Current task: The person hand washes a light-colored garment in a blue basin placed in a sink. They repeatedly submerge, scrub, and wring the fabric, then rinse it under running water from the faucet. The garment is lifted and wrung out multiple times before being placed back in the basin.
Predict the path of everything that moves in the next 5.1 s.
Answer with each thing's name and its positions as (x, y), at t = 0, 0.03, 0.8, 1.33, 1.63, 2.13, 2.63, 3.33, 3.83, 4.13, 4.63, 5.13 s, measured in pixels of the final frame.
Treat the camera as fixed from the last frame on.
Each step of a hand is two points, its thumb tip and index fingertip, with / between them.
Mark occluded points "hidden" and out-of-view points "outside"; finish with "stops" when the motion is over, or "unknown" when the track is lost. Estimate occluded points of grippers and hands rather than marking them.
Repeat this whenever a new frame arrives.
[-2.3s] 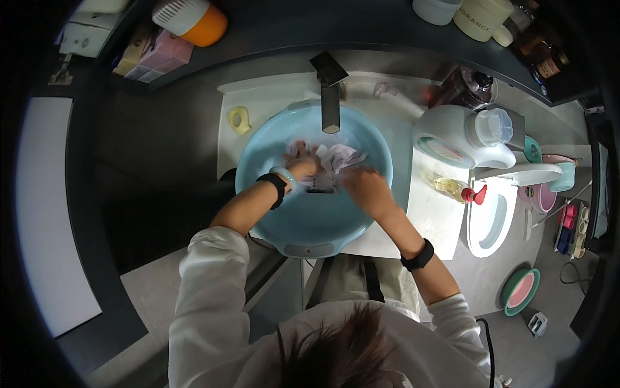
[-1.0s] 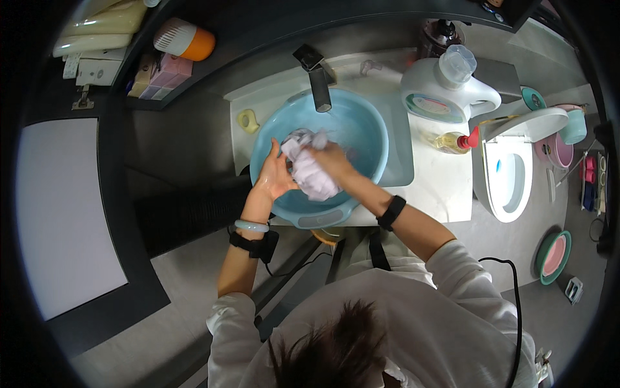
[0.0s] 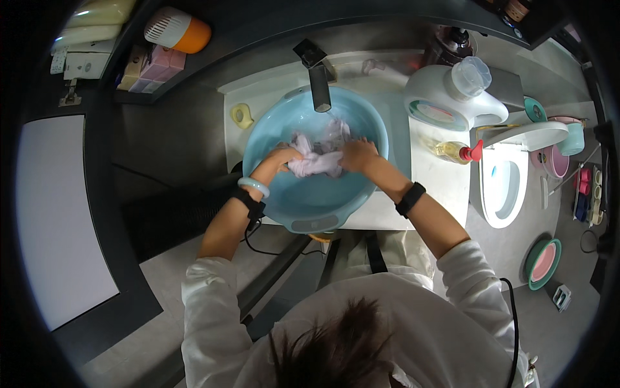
pale lilac garment: (318, 155) (319, 154) (338, 144) (327, 161) (297, 162) (302, 161) (329, 144) (321, 149) (312, 158) (318, 163) (318, 159) (278, 168)
left hand: (301, 146)/(296, 151) (302, 143)/(294, 144) (333, 157)/(329, 147) (314, 164)/(315, 153) (260, 168)/(273, 142) (272, 131)/(286, 135) (289, 133)/(308, 139) (306, 149)/(301, 132) (331, 158)/(329, 153) (336, 156)/(331, 149) (309, 150)/(305, 140) (229, 159)/(241, 136)
right hand: (335, 155)/(342, 146) (336, 157)/(342, 148) (357, 156)/(351, 151) (349, 133)/(345, 131) (316, 131)/(320, 138) (302, 137)/(300, 140) (279, 158)/(292, 151) (332, 166)/(335, 160) (359, 158)/(353, 153) (356, 159)/(348, 155) (346, 158)/(344, 139) (309, 160)/(309, 139)

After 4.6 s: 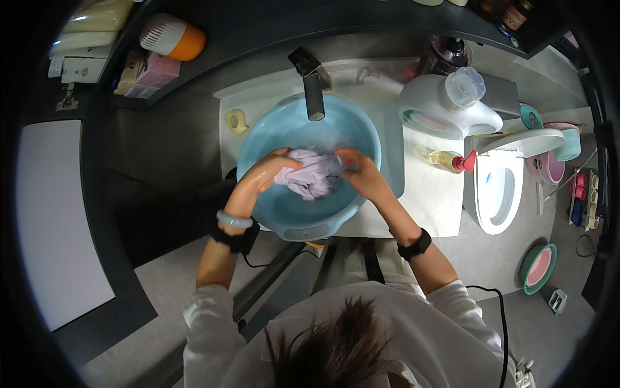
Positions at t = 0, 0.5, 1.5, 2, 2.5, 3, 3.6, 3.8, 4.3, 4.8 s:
pale lilac garment: (310, 173) (270, 184) (307, 176) (315, 156) (320, 156) (318, 157) (297, 172) (284, 174) (271, 166) (282, 170)
left hand: (301, 164)/(298, 153) (220, 178)/(231, 154) (296, 145)/(312, 147) (312, 150)/(296, 134) (327, 161)/(324, 155) (315, 168)/(315, 158) (274, 180)/(280, 159) (254, 182)/(256, 156) (253, 164)/(274, 156) (248, 157)/(277, 146)
right hand: (339, 173)/(336, 153) (301, 175)/(302, 152) (296, 148)/(305, 147) (331, 159)/(333, 147) (346, 162)/(343, 154) (349, 159)/(341, 153) (314, 140)/(321, 136) (305, 137)/(293, 146) (281, 147)/(282, 139) (293, 150)/(295, 143)

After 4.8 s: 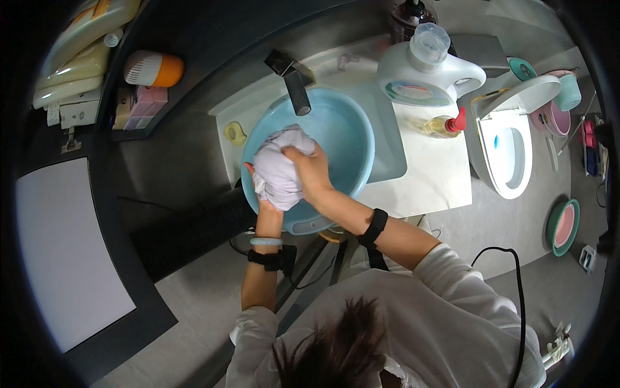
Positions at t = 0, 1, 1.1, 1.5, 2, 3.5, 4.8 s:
pale lilac garment: (281, 169) (284, 185) (277, 195) (274, 199) (248, 211) (255, 156) (327, 132)
light blue plastic basin: (308, 160) (308, 160) (308, 160) (309, 161) (296, 180) (281, 202) (303, 155)
left hand: (247, 163)/(273, 147) (263, 169)/(273, 163) (256, 180)/(263, 175) (252, 189)/(256, 184) (220, 204)/(225, 193) (220, 133)/(224, 120) (299, 124)/(298, 125)
right hand: (285, 147)/(287, 140) (302, 153)/(312, 142) (323, 139)/(329, 121) (359, 121)/(359, 99) (357, 154)/(358, 136) (321, 196)/(321, 186) (348, 171)/(354, 173)

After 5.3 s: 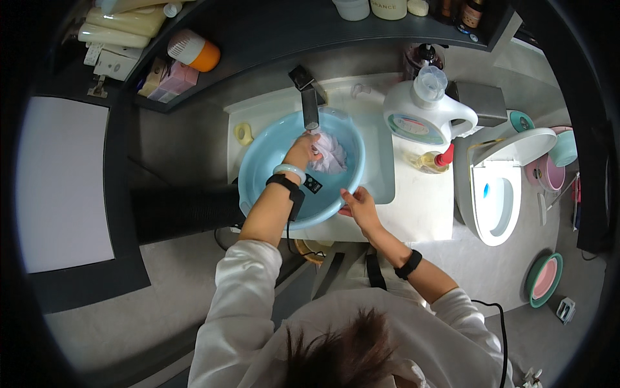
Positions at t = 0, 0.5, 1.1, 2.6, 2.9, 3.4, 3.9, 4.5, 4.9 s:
pale lilac garment: (327, 152) (326, 152) (298, 155) (322, 163) (317, 164) (325, 165) (325, 167) (309, 168) (284, 170)
left hand: (318, 135)/(314, 131) (324, 129)/(324, 129) (274, 159)/(276, 148) (304, 147)/(316, 151) (309, 147)/(315, 150) (319, 142)/(320, 142) (332, 135)/(332, 140) (293, 165)/(296, 150) (255, 168)/(263, 151)
right hand: (343, 190)/(345, 194) (370, 179)/(371, 170) (326, 135)/(329, 146) (296, 153)/(304, 161) (317, 142)/(321, 146) (316, 198)/(304, 190) (348, 179)/(340, 169) (332, 142)/(326, 140) (309, 133)/(308, 149)

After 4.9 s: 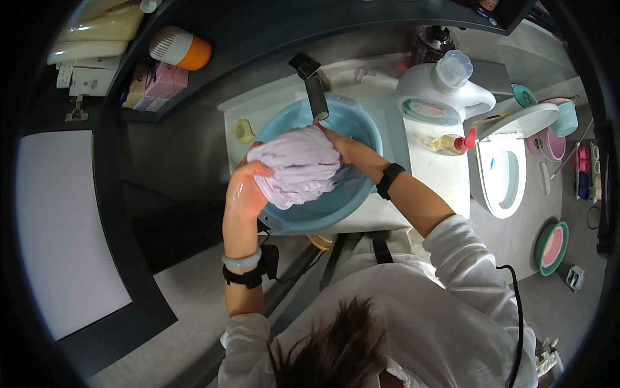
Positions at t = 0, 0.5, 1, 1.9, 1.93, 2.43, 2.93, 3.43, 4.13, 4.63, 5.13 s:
pale lilac garment: (295, 166) (322, 159) (322, 162) (333, 152) (333, 152) (330, 151) (320, 152) (296, 156) (323, 153) (310, 156) (306, 152)
left hand: (268, 171)/(273, 150) (294, 133)/(308, 139) (311, 139)/(325, 143) (327, 134)/(322, 116) (331, 134)/(327, 116) (330, 130)/(326, 122) (297, 154)/(301, 145) (261, 154)/(263, 147) (294, 142)/(311, 145) (290, 146)/(284, 145) (341, 146)/(334, 134)
right hand: (316, 123)/(314, 139) (286, 180)/(293, 162) (319, 139)/(331, 141) (364, 136)/(359, 133) (364, 137)/(358, 134) (361, 140)/(354, 141) (343, 127)/(336, 128) (318, 133)/(304, 139) (285, 167)/(293, 160) (323, 168)/(326, 164) (357, 156)/(353, 153)

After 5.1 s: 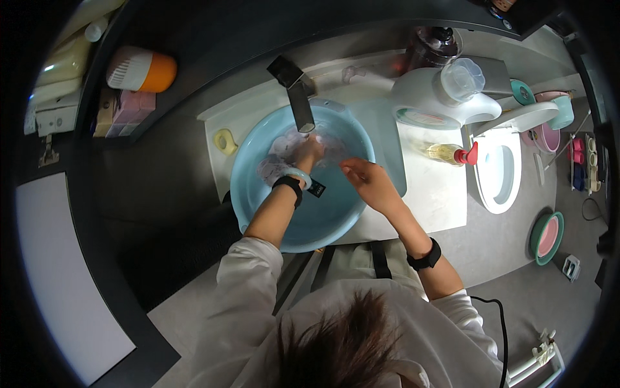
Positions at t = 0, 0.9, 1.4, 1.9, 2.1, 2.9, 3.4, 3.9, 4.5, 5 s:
pale lilac garment: (293, 157) (273, 189) (289, 174) (305, 167) (299, 174) (303, 163) (308, 162) (291, 182) (300, 171) (300, 162)
left hand: (329, 149)/(321, 137) (232, 204)/(238, 179) (251, 157)/(277, 156) (279, 155)/(300, 155) (276, 152)/(294, 159) (320, 159)/(315, 151) (313, 151)/(310, 144) (263, 193)/(275, 179) (262, 151)/(284, 150) (286, 150)/(301, 149)
right hand: (347, 170)/(343, 166) (299, 143)/(299, 157) (262, 202)/(268, 193) (274, 187)/(280, 182) (316, 152)/(322, 152) (341, 170)/(336, 164) (334, 164)/(329, 163) (315, 138)/(311, 144) (263, 205)/(270, 187) (277, 182)/(287, 174)

